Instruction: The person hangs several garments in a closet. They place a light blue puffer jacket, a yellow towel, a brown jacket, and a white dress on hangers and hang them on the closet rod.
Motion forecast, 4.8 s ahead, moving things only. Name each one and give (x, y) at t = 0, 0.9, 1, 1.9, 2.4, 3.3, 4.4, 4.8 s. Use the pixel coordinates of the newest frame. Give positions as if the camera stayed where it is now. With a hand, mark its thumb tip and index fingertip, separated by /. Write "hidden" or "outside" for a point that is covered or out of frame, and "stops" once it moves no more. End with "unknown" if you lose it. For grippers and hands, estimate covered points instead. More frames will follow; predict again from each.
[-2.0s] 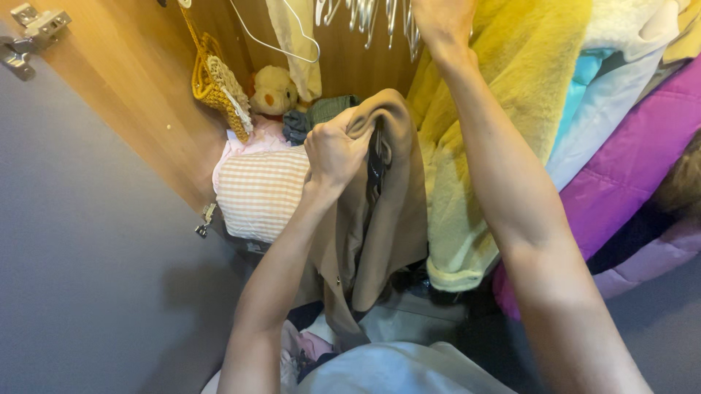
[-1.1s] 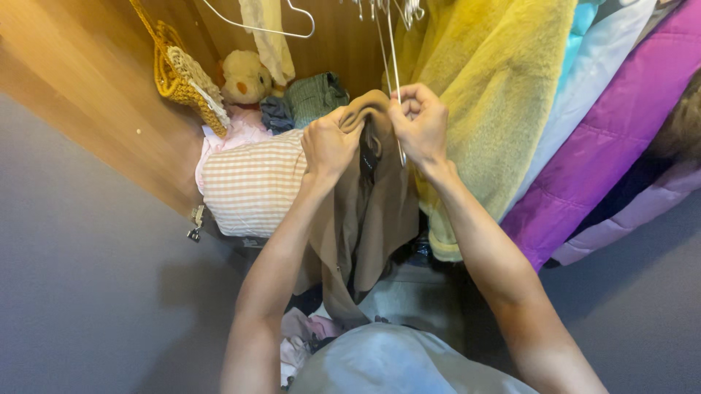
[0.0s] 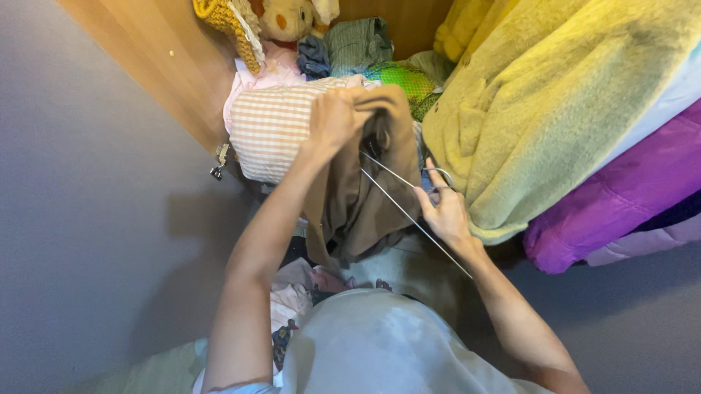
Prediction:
brown coat: (367, 181) (293, 178) (281, 175) (277, 171) (294, 169) (282, 146) (380, 196) (426, 198)
white wire hanger: (411, 202) (342, 109) (323, 101) (318, 71) (313, 95) (260, 67) (406, 138) (470, 138)
left hand: (376, 111)/(372, 99) (299, 113)/(267, 105) (274, 108)/(243, 102) (266, 79)/(236, 80) (265, 102)/(234, 103) (206, 86)/(191, 76) (385, 112)/(381, 98) (458, 106)/(460, 74)
right hand: (419, 189)/(432, 163) (360, 122)/(391, 79) (365, 141)/(407, 108) (326, 137)/(337, 121) (369, 141)/(363, 123) (348, 139)/(331, 110) (422, 85)/(435, 103) (518, 67)/(532, 98)

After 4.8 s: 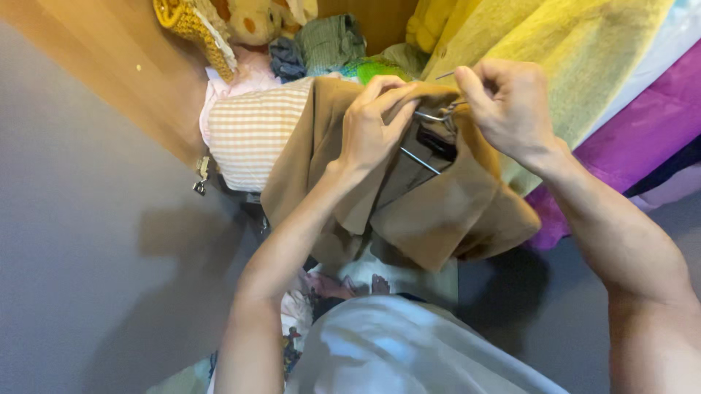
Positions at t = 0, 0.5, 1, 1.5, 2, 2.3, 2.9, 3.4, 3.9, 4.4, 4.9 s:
brown coat: (400, 192) (529, 178) (573, 155) (517, 104) (492, 83) (490, 97) (515, 78) (552, 93) (528, 95) (518, 67) (498, 60)
white wire hanger: (433, 131) (573, 40) outside hidden hidden hidden hidden hidden hidden hidden hidden
left hand: (419, 103)/(417, 74) (542, 16)/outside outside outside (445, 15)/outside (421, 67)/(417, 49) (426, 97)/(418, 87) (467, 116)/(462, 107) (396, 68)/(390, 66) (422, 44)/(421, 35) (433, 9)/outside
right hand: (466, 64)/(482, 90) outside (658, 42)/(649, 20) outside unknown

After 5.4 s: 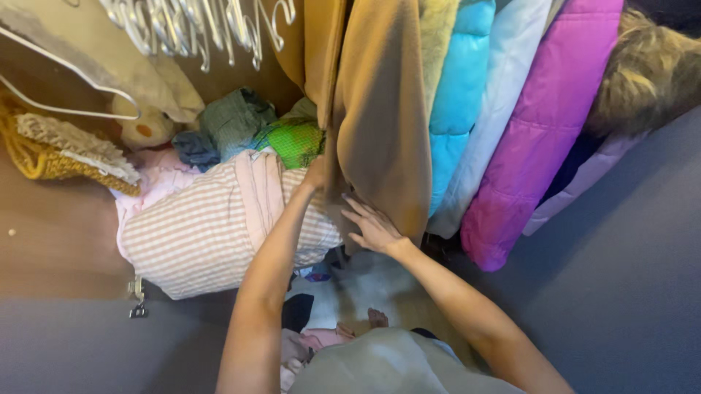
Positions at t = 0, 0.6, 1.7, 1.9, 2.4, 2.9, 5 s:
brown coat: (372, 115) (386, 130) (409, 94) (376, 96) (360, 84) (375, 77) outside
left hand: (342, 167)/(339, 157) (329, 202)/(330, 205) (340, 106)/(332, 98) (320, 113)/(314, 106) (278, 67)/(274, 52) outside (243, 104)/(200, 50)
right hand: (352, 237)/(343, 211) (362, 188)/(372, 168) (401, 163)/(408, 161) (377, 175)/(385, 172) (309, 215)/(317, 175) (338, 22)/outside unknown

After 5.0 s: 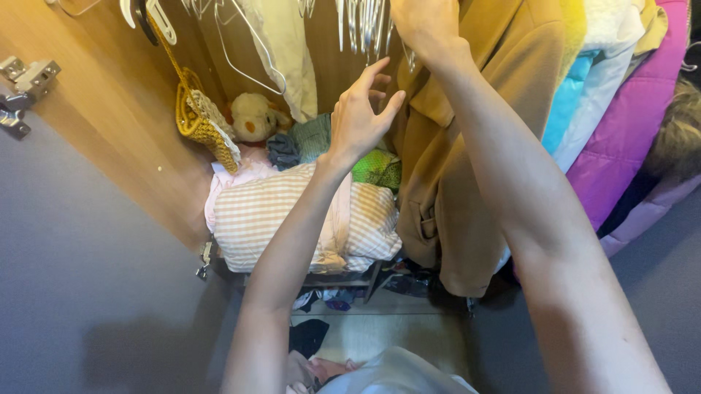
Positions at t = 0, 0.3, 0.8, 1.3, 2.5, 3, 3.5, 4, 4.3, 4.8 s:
white wire hanger: hidden hidden (391, 32) (387, 101) outside outside outside outside outside outside
left hand: (401, 97)/(385, 58) (406, 95)/(384, 45) (408, 105)/(383, 49) (374, 149)/(369, 133) outside outside outside outside outside outside

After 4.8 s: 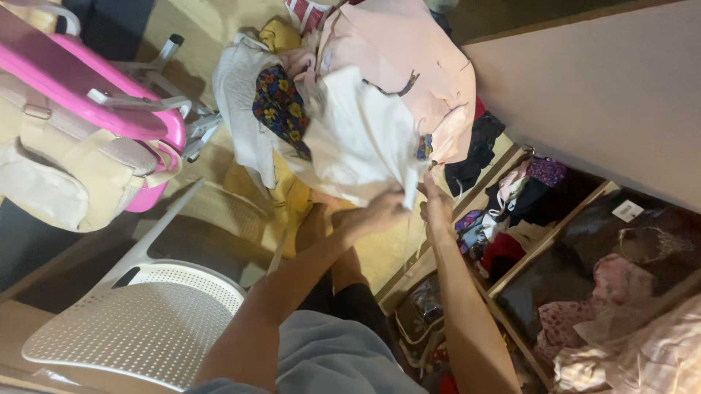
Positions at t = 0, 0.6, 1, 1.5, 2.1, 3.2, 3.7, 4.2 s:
white wire hanger: (427, 186) (529, 109) outside hidden hidden outside outside hidden
white dress: (359, 137) (462, 129) hidden hidden hidden hidden hidden hidden
left hand: (410, 213)/(411, 208) (406, 166)/(401, 158) (402, 113)/(403, 52) outside (593, 25)/(574, 33) outside outside outside
right hand: (429, 177)/(416, 185) (472, 156)/(470, 146) (538, 105)/(533, 76) (675, 31)/(648, 38) outside outside outside outside

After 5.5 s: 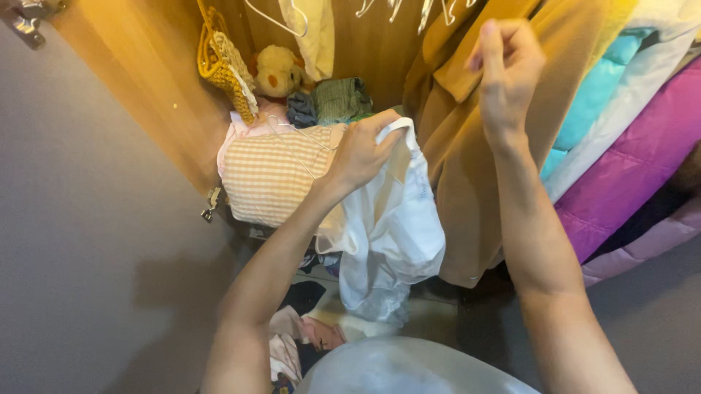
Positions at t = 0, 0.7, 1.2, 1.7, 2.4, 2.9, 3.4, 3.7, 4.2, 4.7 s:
white wire hanger: hidden hidden (429, 94) (449, 147) (375, 164) (380, 169) (370, 142) (378, 128) (357, 113) (352, 88)
white dress: (389, 219) (376, 218) (363, 211) (342, 212) (332, 205) (341, 213) (345, 207) (356, 209) (349, 205) (358, 186)
left hand: (399, 128)/(403, 125) (393, 130)/(396, 129) (372, 130)/(366, 132) (357, 143)/(350, 144) (322, 144)/(327, 142) (306, 154)/(303, 151) (348, 150)/(335, 125) (345, 146)/(337, 136) (328, 124)/(327, 120) (316, 115)/(329, 85)

